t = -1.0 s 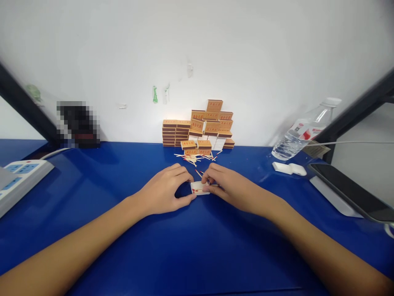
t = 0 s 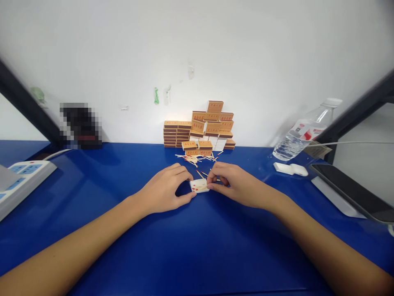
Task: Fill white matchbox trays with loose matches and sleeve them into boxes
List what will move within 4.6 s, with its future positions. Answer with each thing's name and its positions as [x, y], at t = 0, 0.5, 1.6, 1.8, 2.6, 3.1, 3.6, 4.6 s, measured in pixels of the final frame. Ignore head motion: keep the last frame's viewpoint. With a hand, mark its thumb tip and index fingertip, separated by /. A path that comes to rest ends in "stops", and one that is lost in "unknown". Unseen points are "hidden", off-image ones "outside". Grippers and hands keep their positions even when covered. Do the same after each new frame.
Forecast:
red-tipped match: hidden hidden [214, 186] [213, 179] [201, 187] [201, 190] [201, 193] hidden
left hand: [195, 193]/[194, 185] [195, 192]/[195, 185] [191, 185]/[190, 178] [192, 187]/[191, 180] [194, 193]/[194, 184] [196, 195]/[195, 187] [193, 196]/[195, 189] [192, 198]/[196, 191]
right hand: [209, 183]/[211, 187] [208, 184]/[210, 190] [217, 184]/[221, 187] [218, 179]/[221, 182] [210, 184]/[211, 187] [206, 187]/[207, 191] [217, 174]/[220, 175] [217, 177]/[221, 180]

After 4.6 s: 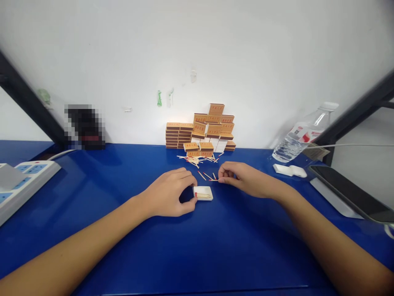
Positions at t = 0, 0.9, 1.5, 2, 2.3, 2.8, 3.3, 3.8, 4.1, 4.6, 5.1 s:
small bunch of red-tipped matches: [214, 177] [214, 176] [207, 173] [208, 174] [208, 177] [203, 188] hidden hidden hidden hidden hidden
right hand: [218, 178]/[222, 181] [217, 174]/[216, 175] [210, 173]/[213, 176] [213, 173]/[215, 176] [213, 176]/[215, 179] [208, 184]/[209, 188] [205, 175]/[207, 178] [211, 176]/[212, 178] [212, 174]/[213, 178] [221, 161]/[221, 162] [217, 163]/[220, 166]

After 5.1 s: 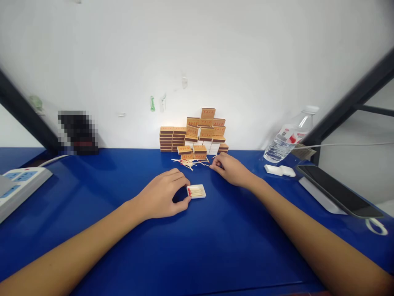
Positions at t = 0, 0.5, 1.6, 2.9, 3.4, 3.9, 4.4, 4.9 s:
small bunch of red-tipped matches: [208, 165] [216, 169] [216, 171] hidden hidden hidden hidden hidden
red-tipped match: hidden hidden hidden [200, 161] [206, 167] [197, 183] [195, 187] hidden
right hand: [211, 165]/[214, 168] [219, 167]/[222, 170] [215, 170]/[217, 172] [202, 162]/[205, 162] [213, 166]/[214, 170] [200, 182]/[201, 186] [201, 185]/[202, 187] [187, 165]/[190, 166]

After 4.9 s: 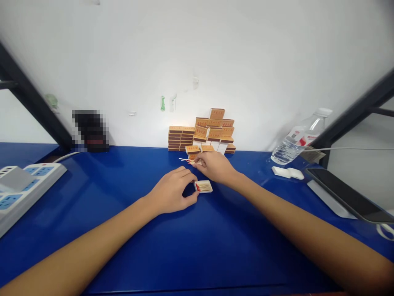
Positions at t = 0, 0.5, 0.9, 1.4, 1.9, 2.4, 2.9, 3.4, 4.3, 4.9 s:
small bunch of red-tipped matches: [195, 164] [201, 169] [204, 180] [203, 185] [204, 185] hidden hidden hidden hidden hidden
small bunch of red-tipped matches: hidden hidden hidden hidden hidden [202, 168] [208, 174] [203, 183] stops
right hand: [196, 165]/[199, 166] [206, 166]/[208, 168] [211, 181]/[213, 183] [212, 185]/[208, 187] [208, 181]/[211, 186] [206, 169]/[209, 170] [212, 175]/[217, 178] [208, 183]/[210, 186] [210, 185]/[213, 187] [210, 183]/[209, 186]

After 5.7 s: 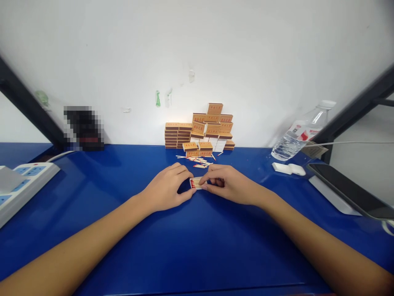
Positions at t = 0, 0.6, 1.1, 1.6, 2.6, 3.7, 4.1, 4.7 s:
white matchbox tray: [198, 183] [199, 185] [199, 185] [203, 186] [203, 186] [211, 176] [210, 178] [209, 167]
orange matchbox sleeve: [230, 143] [230, 143] [230, 143] [229, 143] [246, 133] [191, 171] [192, 174] [193, 169]
left hand: [195, 189]/[195, 182] [195, 190]/[195, 183] [195, 191]/[195, 183] [200, 196]/[199, 181] [195, 181]/[192, 169] [186, 176]/[187, 165] [187, 179]/[190, 167] [188, 174]/[191, 167]
right hand: [203, 185]/[200, 187] [206, 189]/[200, 190] [206, 182]/[203, 185] [231, 144]/[234, 146] [244, 135]/[248, 140] [217, 182]/[211, 171] [218, 183]/[209, 172] [213, 172]/[209, 164]

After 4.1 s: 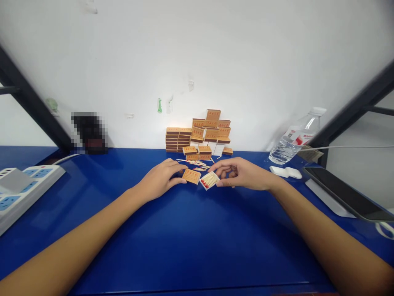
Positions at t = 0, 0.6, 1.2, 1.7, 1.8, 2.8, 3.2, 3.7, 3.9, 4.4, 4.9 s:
white matchbox tray: [209, 180] [208, 170] [203, 166] [189, 163] [189, 162] [178, 126] [181, 124] hidden hidden hidden hidden
orange matchbox sleeve: [191, 176] [193, 171] [194, 166] [192, 163] [191, 162] [179, 126] [182, 125] [182, 126] stops
white matchbox tray: [278, 171] [278, 171] [278, 171] [278, 171] [278, 171] [278, 171] [278, 171] [278, 171] [280, 169] [207, 181] [196, 190]
left hand: [187, 180]/[190, 169] [188, 176]/[191, 170] [191, 171]/[190, 160] [191, 169]/[191, 156] [191, 169]/[190, 156] [177, 128]/[175, 120] [182, 128]/[178, 126] [182, 127]/[180, 124] [181, 127]/[180, 129] [194, 193]/[191, 175] [193, 198]/[189, 188]
right hand: [217, 185]/[208, 175] [211, 174]/[208, 167] [206, 172]/[204, 163] [199, 175]/[199, 154] [203, 171]/[204, 150] [213, 158]/[209, 157] [239, 145]/[234, 146] [270, 154]/[270, 155] [276, 172]/[278, 168] [209, 187]/[211, 189] [197, 170]/[199, 170]

